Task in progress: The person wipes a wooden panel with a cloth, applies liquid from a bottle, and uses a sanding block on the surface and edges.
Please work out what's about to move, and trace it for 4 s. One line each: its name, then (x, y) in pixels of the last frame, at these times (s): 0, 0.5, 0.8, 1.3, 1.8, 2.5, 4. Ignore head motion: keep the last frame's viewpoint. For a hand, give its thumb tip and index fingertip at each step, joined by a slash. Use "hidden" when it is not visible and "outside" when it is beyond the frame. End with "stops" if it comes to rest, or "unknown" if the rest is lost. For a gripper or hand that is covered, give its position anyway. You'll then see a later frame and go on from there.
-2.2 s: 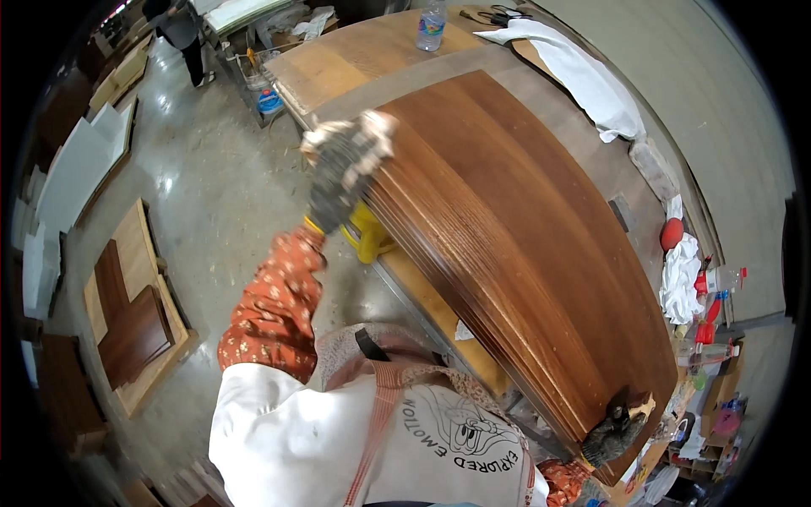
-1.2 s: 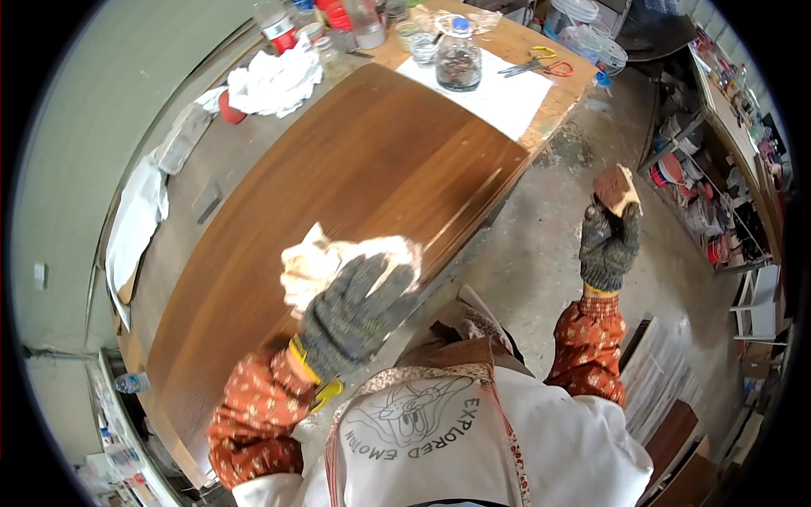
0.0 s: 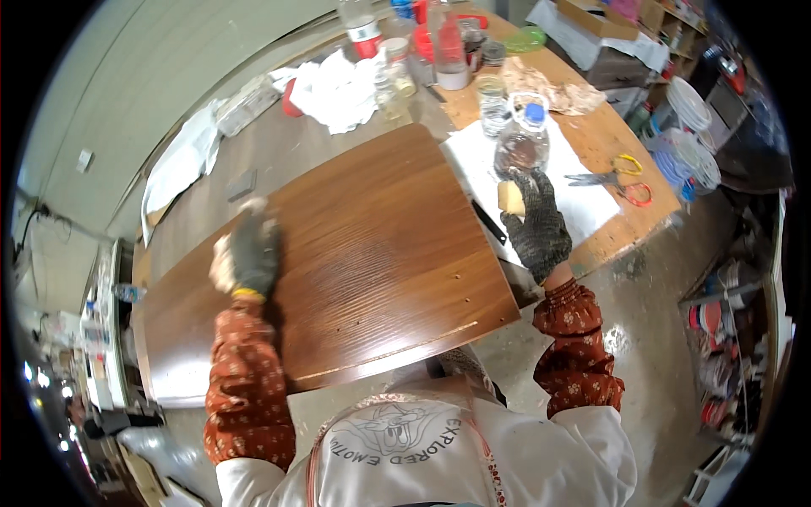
stained cream wiping cloth: (237, 250) (243, 266) (196, 341) (204, 352) (189, 330) (150, 373) (155, 333)
tan sanding block: (511, 199) (483, 188) hidden hidden hidden hidden hidden
small clear bottle with white cap: (389, 93) (389, 93) (389, 93) (392, 89) (230, 264) (158, 330) (177, 278)
left hand: (276, 224)/(264, 210) (282, 255)/(284, 235) (210, 311)/(199, 301) (220, 316)/(202, 307) (202, 313)/(189, 299) (154, 373)/(143, 372) (164, 310)/(160, 303)
right hand: (508, 212)/(520, 173) (493, 214)/(492, 169) (396, 126)/(412, 83) (385, 73)/(384, 61) (238, 249)/(230, 203) (173, 325)/(164, 313) (197, 276)/(182, 231)

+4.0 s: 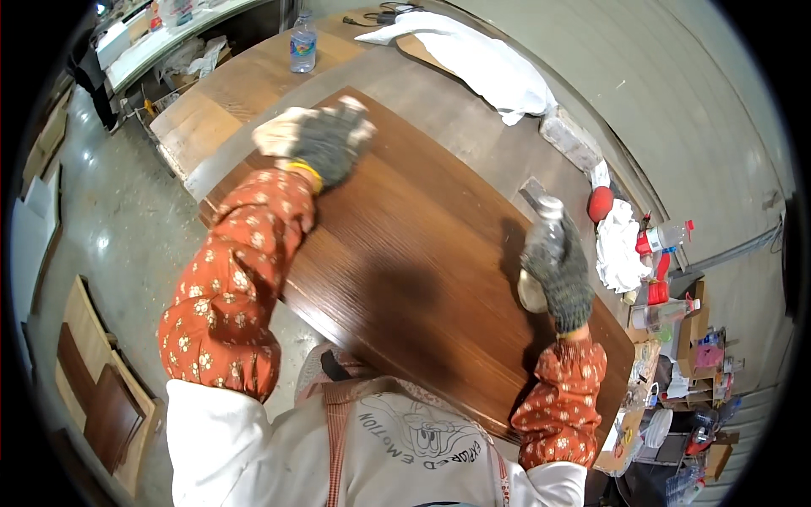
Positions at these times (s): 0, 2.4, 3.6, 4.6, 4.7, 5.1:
stained cream wiping cloth: (308, 131) (282, 135) (468, 284) (349, 126) (326, 120) (513, 361)
small clear bottle with white cap: (542, 253) (428, 193) (606, 386) (601, 421) stops
left hand: (363, 142)/(363, 126) (265, 145)/(274, 127) (478, 315)/(484, 300) (373, 130)/(359, 108) (365, 129)/(351, 107) (502, 387)/(532, 369)
right hand: (524, 257)/(559, 213) (430, 214)/(426, 183) (585, 388)/(623, 371) (575, 412)/(621, 409) (573, 412)/(620, 407) (582, 413)/(620, 413)

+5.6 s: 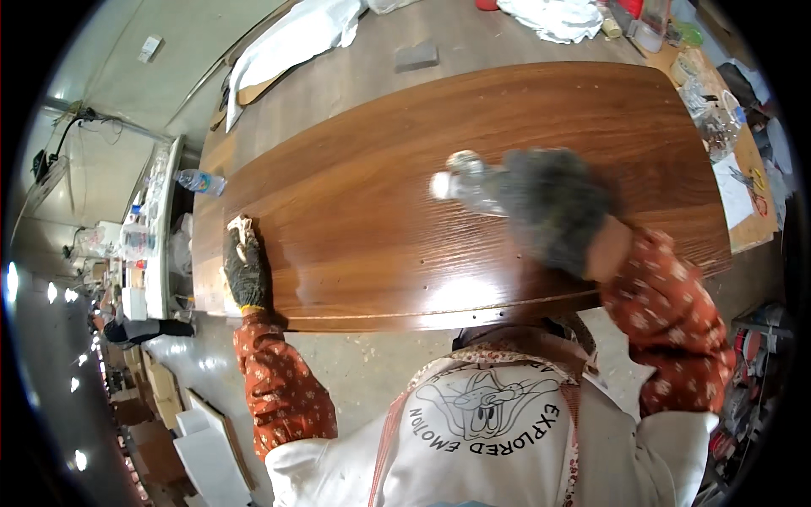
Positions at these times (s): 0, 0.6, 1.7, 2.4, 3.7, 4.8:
stained cream wiping cloth: (239, 241) (286, 218) (601, 190) (674, 120) (407, 161) (582, 154)
small clear bottle with white cap: (482, 190) (573, 186) (717, 199) (756, 267) (723, 104) (645, 47)
left hand: (254, 233)/(247, 220) (309, 209)/(299, 188) (613, 230)/(629, 198) (688, 151)/(687, 136) (434, 159)/(404, 133) (490, 210)/(481, 187)
right hand: (506, 206)/(492, 180) (593, 220)/(573, 183) (718, 198)/(709, 188) (742, 284)/(766, 253) (710, 113)/(726, 82) (633, 184)/(613, 139)

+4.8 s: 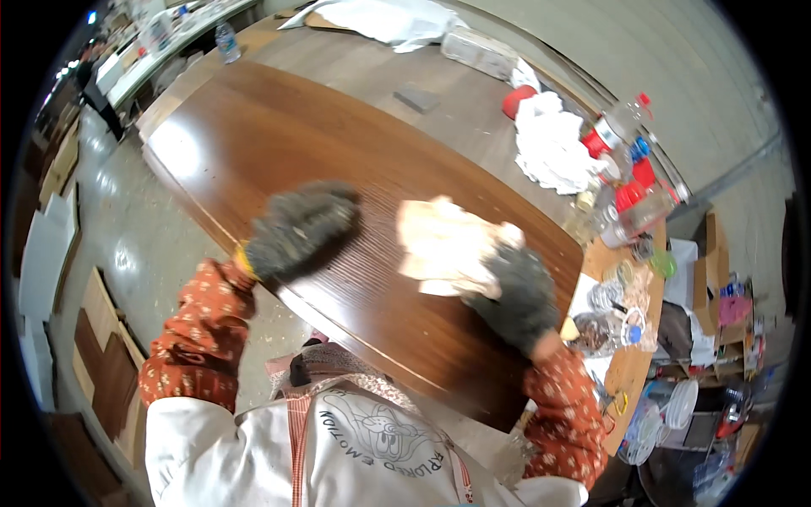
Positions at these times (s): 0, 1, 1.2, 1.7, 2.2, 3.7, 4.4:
stained cream wiping cloth: (451, 247) (277, 97) (219, 104) (262, 68) (228, 85) (165, 169) (178, 150)
left hand: (337, 216)/(347, 198) (196, 190)/(202, 175) (201, 200)/(200, 170) (202, 194)/(204, 177) (209, 198)/(208, 178) (220, 185)/(217, 167) (250, 242)/(251, 224)
right hand: (474, 301)/(488, 258) (273, 95)/(292, 77) (218, 112)/(224, 93) (254, 68)/(269, 68) (226, 81)/(234, 68) (156, 161)/(158, 156) (184, 154)/(175, 146)

